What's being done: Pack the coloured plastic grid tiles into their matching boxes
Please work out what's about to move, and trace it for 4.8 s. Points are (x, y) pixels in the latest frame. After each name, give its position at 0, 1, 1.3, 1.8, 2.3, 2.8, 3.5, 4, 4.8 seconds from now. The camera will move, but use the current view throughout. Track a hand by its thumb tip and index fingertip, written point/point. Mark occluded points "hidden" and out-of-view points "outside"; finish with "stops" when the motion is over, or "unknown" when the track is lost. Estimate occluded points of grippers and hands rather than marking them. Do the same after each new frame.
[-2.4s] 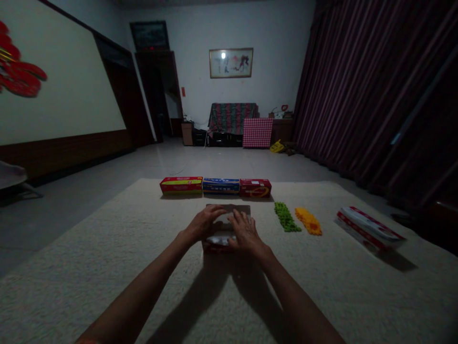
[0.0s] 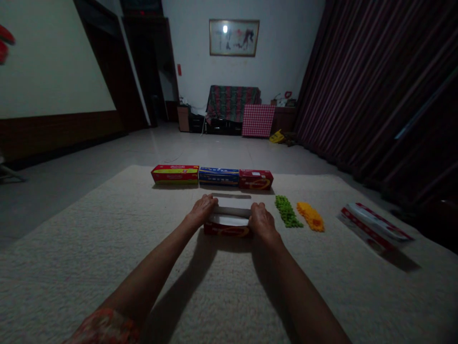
red cardboard box with white interior: (229, 218) (235, 213) stops
green square frame tile: hidden hidden hidden hidden (294, 225) (293, 225) (291, 225) (280, 223) (282, 206)
left hand: (211, 208)/(215, 207) (223, 198)/(226, 201) (224, 198)/(226, 201) (224, 198)/(226, 201) (223, 198)/(226, 201) (224, 198)/(226, 201) (221, 198)/(224, 200) (221, 198)/(224, 200) (215, 199)/(223, 201)
right hand: (256, 215)/(252, 211) (258, 205)/(255, 203) (269, 201)/(265, 201) (289, 218)/(296, 214) (292, 222)/(292, 222) (285, 217)/(292, 218) (284, 215)/(293, 213) (274, 219)/(280, 217) (276, 208)/(275, 199)

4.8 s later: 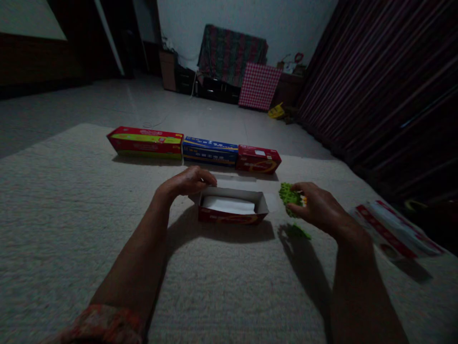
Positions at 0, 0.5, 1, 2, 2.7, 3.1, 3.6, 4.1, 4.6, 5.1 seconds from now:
red cardboard box with white interior: (232, 205) (218, 206) (221, 206) (230, 206) (230, 206) (232, 205) (216, 209) (231, 205) stops
green square frame tile: (293, 200) (219, 196) (215, 204) (215, 204) (215, 204) (215, 204) hidden hidden hidden hidden
green square frame tile: hidden hidden hidden (294, 214) (273, 217) (279, 195) (220, 197) (217, 204) stops
right hand: (287, 203)/(286, 191) (217, 206)/(215, 194) (228, 198)/(227, 189) (290, 208)/(299, 202) (279, 226)/(270, 215) (275, 201)/(275, 189) (220, 205)/(218, 195) (272, 184)/(272, 181) (285, 204)/(295, 199) (277, 210)/(285, 202)

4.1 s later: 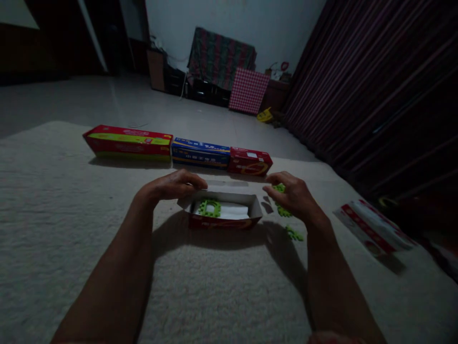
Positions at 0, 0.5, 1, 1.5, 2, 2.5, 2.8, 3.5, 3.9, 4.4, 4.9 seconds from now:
green plastic grid tile: hidden (284, 211) (277, 211) (268, 221) (265, 198) (243, 202) (238, 210) (236, 210) (234, 212) (234, 211) (238, 211)
right hand: (266, 187)/(265, 184) (278, 207)/(287, 201) (271, 212)/(278, 204) (275, 228)/(265, 218) (264, 207)/(260, 192) (243, 214)/(237, 200) (251, 209)/(245, 198) (246, 213)/(243, 216) (241, 215)/(237, 212) (240, 215)/(240, 212) (248, 206)/(250, 209)

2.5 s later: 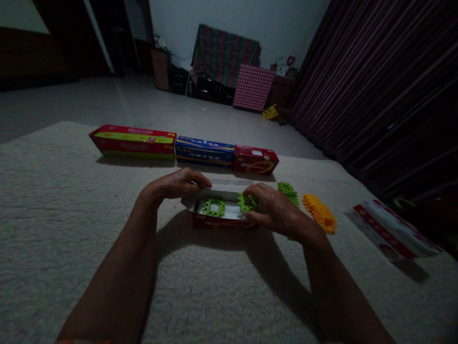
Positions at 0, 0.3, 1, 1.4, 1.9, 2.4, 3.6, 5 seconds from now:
green plastic grid tile: (248, 202) (243, 210) (241, 210) (239, 212) (239, 210) (243, 211) (243, 211) hidden
solid green square tile: hidden hidden hidden hidden hidden hidden (283, 215) (247, 203)
right hand: (248, 213)/(242, 199) (256, 209)/(250, 197) (252, 212)/(248, 216) (245, 215)/(242, 211) (245, 214)/(245, 211) (253, 206)/(255, 208) (278, 221)/(286, 210) (254, 212)/(245, 199)

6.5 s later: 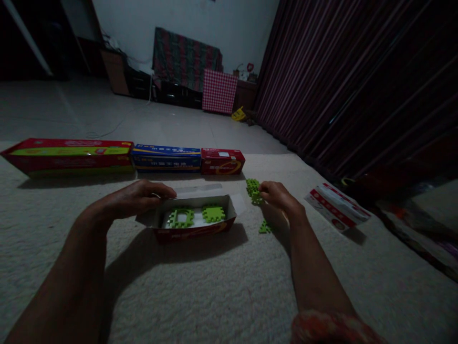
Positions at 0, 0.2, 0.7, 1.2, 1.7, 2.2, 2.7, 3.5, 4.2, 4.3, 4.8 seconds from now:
green lattice tile: (256, 196) (251, 205) (249, 211) (224, 199) (218, 207) (215, 212) stops
green lattice tile: hidden hidden hidden hidden hidden hidden (252, 185) (247, 195) (251, 199) (252, 199) (194, 205)
right hand: (263, 194)/(258, 194) (256, 200)/(251, 201) (252, 218)/(249, 214) (226, 208)/(223, 198) (220, 214)/(215, 205) (265, 178)/(258, 176) (248, 184)/(251, 177) (241, 203)/(239, 193) unknown

